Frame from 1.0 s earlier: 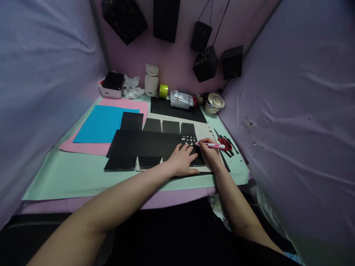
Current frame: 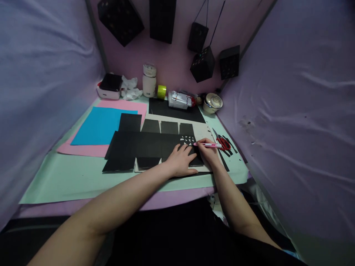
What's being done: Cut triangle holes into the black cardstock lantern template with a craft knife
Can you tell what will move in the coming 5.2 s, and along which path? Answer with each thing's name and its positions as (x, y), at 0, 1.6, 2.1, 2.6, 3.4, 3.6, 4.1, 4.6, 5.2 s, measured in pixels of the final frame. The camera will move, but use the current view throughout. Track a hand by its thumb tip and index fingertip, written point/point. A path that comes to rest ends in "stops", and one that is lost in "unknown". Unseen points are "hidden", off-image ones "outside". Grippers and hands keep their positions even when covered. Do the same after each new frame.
pink craft knife: (208, 145) hidden (204, 137) stops

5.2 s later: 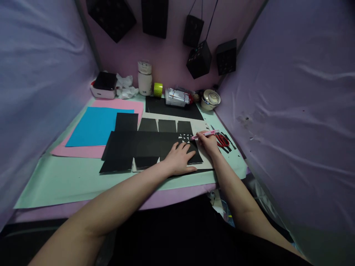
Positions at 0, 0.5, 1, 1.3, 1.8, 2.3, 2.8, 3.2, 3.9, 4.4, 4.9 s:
pink craft knife: (204, 134) (201, 136) (208, 135) (205, 132) (197, 136) (198, 135) (196, 136) (197, 136) (200, 134) (200, 135) (204, 134)
left hand: (197, 170)/(195, 153) (196, 170)/(195, 153) (196, 170)/(195, 152) (196, 170)/(196, 152) (197, 167)/(196, 150) (198, 154)/(199, 147) (196, 152)/(198, 147) (193, 149)/(198, 145) (193, 150)/(194, 139) (200, 159)/(199, 150) (200, 162)/(198, 164)
right hand: (197, 133)/(197, 136) (198, 133)/(196, 131) (201, 132)/(201, 130) (198, 131)/(201, 129) (196, 137)/(197, 134) (196, 136)/(198, 135) (197, 138)/(198, 135) (196, 137)/(197, 135) (197, 134)/(198, 134) (197, 135)/(199, 134) (204, 132)/(204, 131)

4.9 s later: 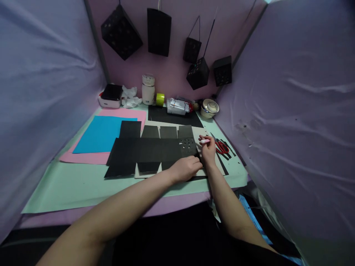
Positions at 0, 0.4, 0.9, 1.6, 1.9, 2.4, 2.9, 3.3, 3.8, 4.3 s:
pink craft knife: (204, 141) (212, 143) (206, 141) (206, 144) (205, 144) (204, 146) (204, 146) (204, 146) (202, 142) (203, 142)
left hand: (200, 169)/(198, 171) (201, 169)/(197, 165) (202, 176)/(196, 160) stops
right hand: (203, 139)/(204, 138) (208, 137)/(202, 137) (197, 143)/(199, 142) (197, 143)/(199, 146) (197, 144)/(198, 146) (197, 146)/(197, 148) (196, 146)/(197, 148) stops

